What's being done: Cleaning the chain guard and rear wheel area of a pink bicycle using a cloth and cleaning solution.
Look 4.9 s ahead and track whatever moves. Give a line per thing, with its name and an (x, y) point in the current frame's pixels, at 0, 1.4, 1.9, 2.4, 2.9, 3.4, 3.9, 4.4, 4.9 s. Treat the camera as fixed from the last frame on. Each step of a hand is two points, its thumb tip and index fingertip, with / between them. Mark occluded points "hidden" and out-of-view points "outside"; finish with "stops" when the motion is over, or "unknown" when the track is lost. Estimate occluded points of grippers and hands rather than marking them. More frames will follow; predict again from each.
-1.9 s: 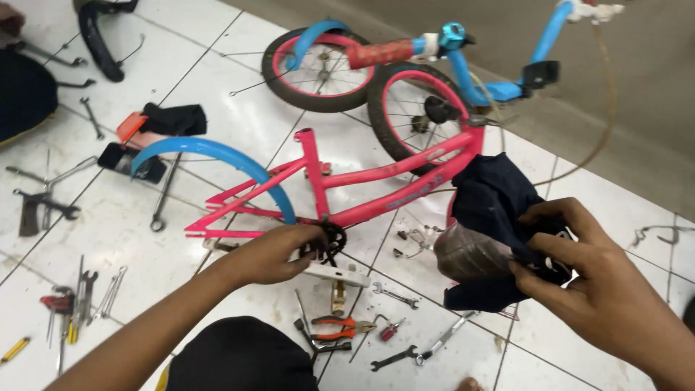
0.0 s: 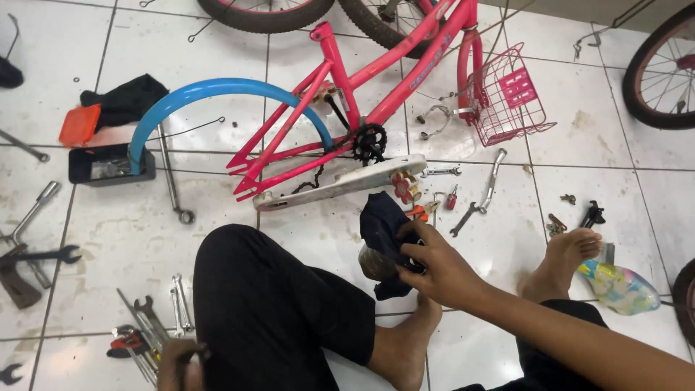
clear plastic cup: (377, 262) (397, 243) (427, 229) (427, 229) (427, 229) (401, 247) (418, 251) (415, 263) (410, 250)
dark navy cloth: (389, 237) (436, 240) (485, 229) (469, 237) (474, 240) (464, 239) stops
left hand: (222, 342)/(222, 322) (374, 270)/(378, 225) (460, 278)/(466, 234) (458, 265)/(460, 223) (411, 254)/(427, 251) (386, 281)/(390, 228) (403, 279)/(419, 241) (411, 294)/(423, 254) (411, 283)/(415, 238)
right hand: (399, 272)/(403, 262) (454, 250)/(458, 242) (503, 237)/(500, 227) (478, 259)/(485, 245) (460, 261)/(457, 247) (432, 275)/(421, 259) (425, 276)/(408, 271) (399, 268)/(393, 267) (398, 261)/(396, 260)

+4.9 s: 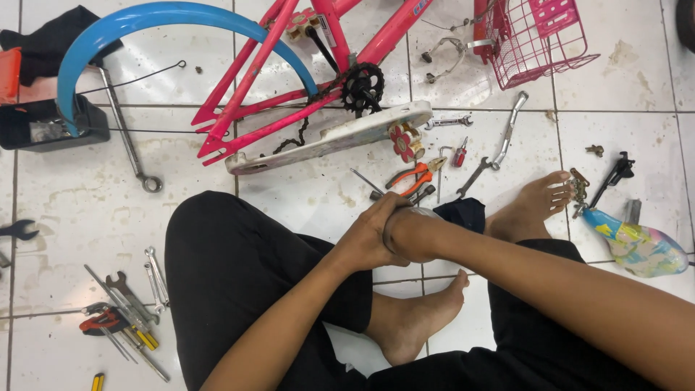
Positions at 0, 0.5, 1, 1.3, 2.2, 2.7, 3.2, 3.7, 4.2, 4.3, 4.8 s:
clear plastic cup: (404, 230) (400, 233) (398, 214) (400, 219) (406, 226) (398, 210) (399, 211) (404, 220) (397, 208) (398, 210) (393, 213)
left hand: (405, 262)/(411, 210) (409, 244)/(407, 206) (412, 241)/(400, 193) (408, 232)/(400, 188) (407, 242)/(408, 201) (409, 237)/(399, 189) (407, 230)/(399, 189) (404, 237)/(404, 195) (413, 233)/(395, 188) stops

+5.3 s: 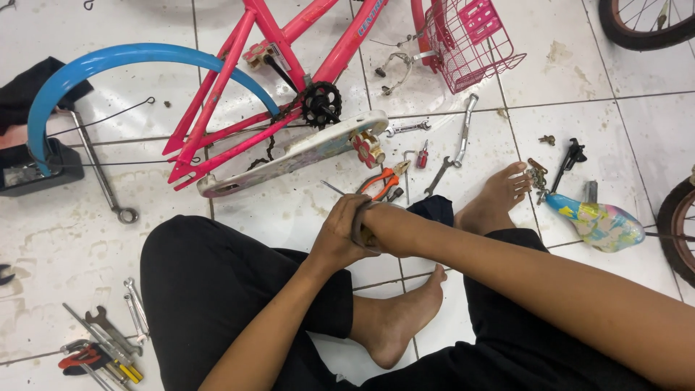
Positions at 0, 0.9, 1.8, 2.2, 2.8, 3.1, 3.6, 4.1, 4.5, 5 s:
clear plastic cup: (366, 225) (366, 224) (360, 213) (359, 212) (359, 211) (361, 212) (361, 207) (334, 203) (329, 203) (342, 216)
small yellow sponge: (368, 236) hidden hidden hidden (359, 218) (361, 224) (365, 202) (366, 201) (372, 188) (413, 184)
left hand: (385, 247)/(369, 203) (382, 241)/(369, 204) (383, 235)/(359, 198) (381, 235)/(358, 195) (378, 232)/(355, 194) (379, 233)/(357, 194) (372, 228)/(351, 190) (356, 220)/(327, 188) (351, 227)/(321, 191) (300, 220)/(301, 184)
right hand: (372, 241)/(363, 233) (368, 239)/(364, 238) (359, 233)/(356, 229) (370, 228)/(362, 217) (364, 229)/(357, 203) (360, 231)/(359, 212) (368, 204)/(366, 183) (372, 199)/(369, 182) (380, 184)/(379, 167) (411, 186)/(420, 162)

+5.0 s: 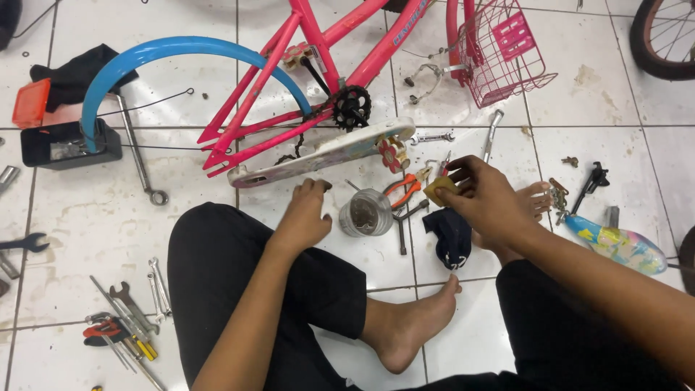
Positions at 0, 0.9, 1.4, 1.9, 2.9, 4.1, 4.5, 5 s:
small yellow sponge: (440, 191) (328, 142) (349, 137) (340, 138) (337, 139) (375, 128) (367, 129) (315, 147)
pink bicycle frame with blue fender: (329, 74) (321, 60) (318, 63) stops
left hand: (323, 217)/(327, 183) (311, 165)/(318, 155) stops
right hand: (438, 193)/(448, 170) (329, 150)/(331, 139) (342, 145)/(347, 136) (335, 146)/(338, 135) (330, 147)/(334, 137) (368, 135)/(370, 128) (362, 139)/(364, 129) (322, 153)/(320, 143)

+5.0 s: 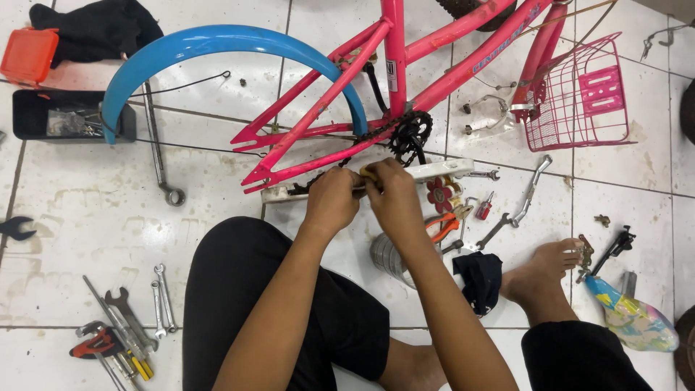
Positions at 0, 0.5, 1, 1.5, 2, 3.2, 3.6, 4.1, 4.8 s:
small yellow sponge: (368, 174) (386, 165) (361, 179) (392, 173) (399, 176) (457, 157) (456, 160) (467, 159) (456, 165)
left hand: (356, 194)/(364, 184) (357, 192)/(359, 182) (351, 194)/(352, 184) (360, 199)/(351, 177) (361, 200)/(355, 175) (350, 192)/(358, 173) (351, 192)/(358, 173) (350, 192)/(354, 172) (348, 191)/(350, 172)
right hand: (375, 183)/(375, 171) (380, 176)/(382, 165) (364, 185)/(364, 174) (386, 181)/(391, 171) (390, 185)/(393, 170) (450, 162)/(455, 154) (447, 165)/(449, 154) (459, 162)/(462, 153) (451, 166)/(458, 157)

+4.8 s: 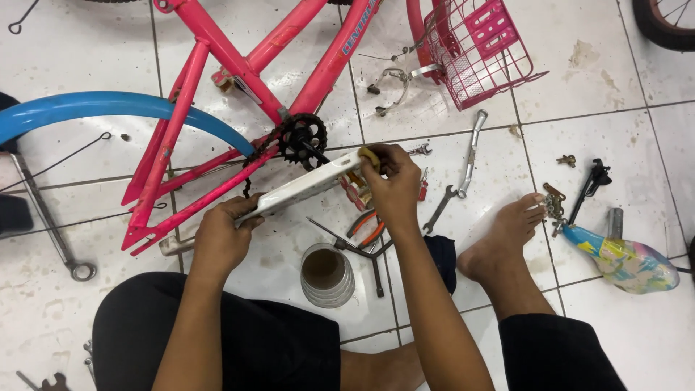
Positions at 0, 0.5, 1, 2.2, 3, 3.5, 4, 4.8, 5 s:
small yellow sponge: (369, 157) (369, 156) (371, 153) (386, 150) (379, 160) (381, 157) (374, 158) (374, 163) hidden
right hand: (364, 160)/(370, 148) (368, 156)/(367, 146) (365, 157)/(364, 147) (380, 152)/(379, 145) (380, 159)/(379, 155) (380, 157)/(378, 147) (369, 159)/(364, 147) (369, 161)/(365, 148) (353, 163)/(348, 152)

